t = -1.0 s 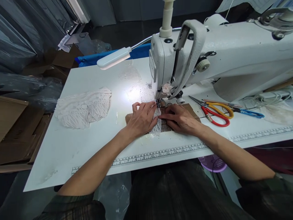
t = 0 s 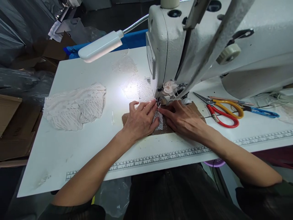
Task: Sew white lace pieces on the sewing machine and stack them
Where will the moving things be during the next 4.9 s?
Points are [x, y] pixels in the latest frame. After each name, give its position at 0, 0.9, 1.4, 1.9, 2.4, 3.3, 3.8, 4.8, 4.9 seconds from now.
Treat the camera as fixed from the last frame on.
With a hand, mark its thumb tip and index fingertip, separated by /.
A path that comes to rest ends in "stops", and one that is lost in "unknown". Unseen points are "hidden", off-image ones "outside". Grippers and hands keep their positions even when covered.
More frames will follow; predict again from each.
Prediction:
white lace piece: [151, 109] [151, 109] [151, 107] [152, 106] [151, 108] [150, 106] [150, 104] [149, 99] [149, 100]
left hand: [157, 117]/[160, 107] [153, 113]/[154, 105] [155, 119]/[154, 121] [157, 122]/[158, 122] [155, 111]/[153, 112] [157, 122]/[158, 123] [157, 122]/[158, 123] [159, 126]/[159, 122] [159, 125]/[159, 119]
right hand: [167, 118]/[158, 110] [176, 111]/[172, 106] [163, 128]/[162, 119] [169, 115]/[165, 113] [167, 120]/[157, 115] [169, 116]/[159, 110] [169, 116]/[159, 111] [166, 117]/[158, 112] [166, 116]/[157, 110]

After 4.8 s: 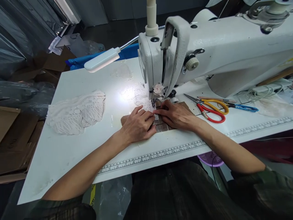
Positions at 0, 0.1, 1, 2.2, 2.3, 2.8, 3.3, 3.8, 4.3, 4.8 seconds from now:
white lace piece: [145, 102] [145, 103] [143, 99] [141, 96] [140, 95] [137, 94] stops
white lace piece: hidden hidden hidden hidden hidden hidden hidden [77, 116] [72, 115] [153, 128]
left hand: [155, 125]/[155, 121] [155, 124]/[155, 120] [155, 123]/[155, 114] [156, 122]/[153, 105] [156, 122]/[153, 104] [158, 120]/[151, 99] [148, 113]/[146, 96] [62, 111]/[64, 113] [61, 107]/[64, 103] [158, 135]/[158, 125]
right hand: [161, 117]/[153, 113] [161, 116]/[153, 112] [162, 117]/[153, 112] [162, 109]/[159, 106] [163, 110]/[160, 106] [167, 109]/[163, 105] [165, 112]/[161, 108] [165, 112]/[161, 106] [166, 110]/[160, 106] [152, 119]/[155, 127]

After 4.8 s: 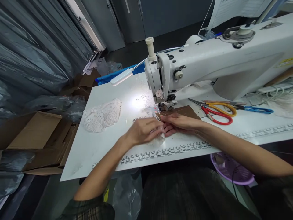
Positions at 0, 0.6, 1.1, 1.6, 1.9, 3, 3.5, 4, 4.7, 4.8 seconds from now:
white lace piece: [159, 126] [168, 125] [169, 126] [167, 122] [158, 126] [152, 125] [152, 124] [151, 125] [154, 123] [154, 123]
left hand: [163, 131]/[163, 125] [156, 127]/[152, 121] [161, 125]/[158, 124] [155, 127]/[157, 120] [156, 131]/[153, 114] [149, 122]/[144, 113] [149, 121]/[144, 113] [147, 120]/[142, 112] [158, 123]/[159, 116] [158, 122]/[159, 116]
right hand: [158, 118]/[161, 126] [171, 116]/[172, 116] [174, 115]/[172, 117] [173, 115]/[179, 113] [155, 118]/[158, 116] [163, 119]/[157, 116] [167, 127]/[159, 125] [167, 126]/[159, 125] [166, 125]/[159, 123] [166, 125]/[159, 123]

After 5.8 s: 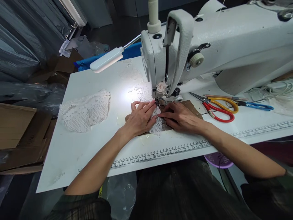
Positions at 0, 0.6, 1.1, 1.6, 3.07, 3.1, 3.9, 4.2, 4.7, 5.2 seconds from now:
white lace piece: [152, 118] [151, 115] [150, 111] [149, 110] [152, 110] [152, 109] [151, 107] [149, 105] [151, 107] [151, 106]
left hand: [155, 116]/[158, 107] [157, 118]/[159, 116] [156, 113]/[158, 107] [146, 98]/[147, 95] [153, 114]/[156, 114] [154, 115]/[157, 114] [156, 121]/[158, 122] [157, 121]/[159, 121] stops
right hand: [165, 120]/[157, 118] [165, 120]/[157, 117] [164, 114]/[156, 109] [168, 114]/[160, 107] [165, 119]/[156, 117] [166, 119]/[156, 118] [167, 124]/[159, 125] [169, 114]/[158, 111] [167, 113]/[158, 109] [168, 114]/[157, 112]

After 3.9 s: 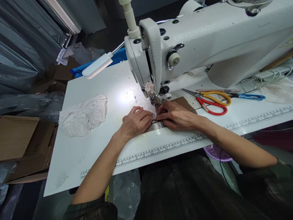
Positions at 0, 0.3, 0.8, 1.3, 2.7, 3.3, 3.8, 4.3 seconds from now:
white lace piece: [146, 107] [144, 105] [146, 107] [146, 106] [143, 102] [141, 99] [139, 97] [138, 95]
left hand: [152, 119]/[154, 120] [153, 119]/[154, 119] [153, 120]/[155, 121] [153, 120]/[156, 121] [153, 123]/[155, 117] [152, 119]/[154, 111] [154, 117]/[153, 107] [153, 116]/[152, 104]
right hand: [162, 122]/[155, 123] [163, 112]/[154, 110] [163, 111]/[153, 108] [163, 112]/[153, 111] [160, 112]/[153, 108] [161, 113]/[153, 110] [162, 110]/[156, 107] [159, 103]/[160, 105]

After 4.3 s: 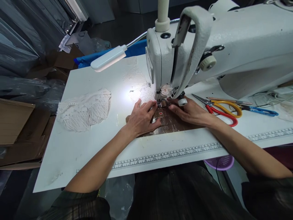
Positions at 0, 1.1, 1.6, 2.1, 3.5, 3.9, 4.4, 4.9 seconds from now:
white lace piece: [146, 95] [143, 96] [140, 94] stops
white lace piece: hidden hidden [96, 112] [126, 111] [158, 125] [153, 127] stops
left hand: [159, 119]/[159, 106] [158, 113]/[155, 95] [98, 104]/[95, 107] [125, 114]/[127, 119] [158, 134]/[154, 116] [150, 123]/[145, 111] [151, 122]/[142, 111] [152, 122]/[141, 110]
right hand: [169, 107]/[168, 108] [171, 113]/[166, 107] [171, 112]/[167, 107] [166, 122]/[159, 121] [164, 116]/[167, 114] [165, 116]/[161, 116] [165, 119]/[156, 114] [168, 124]/[159, 122]

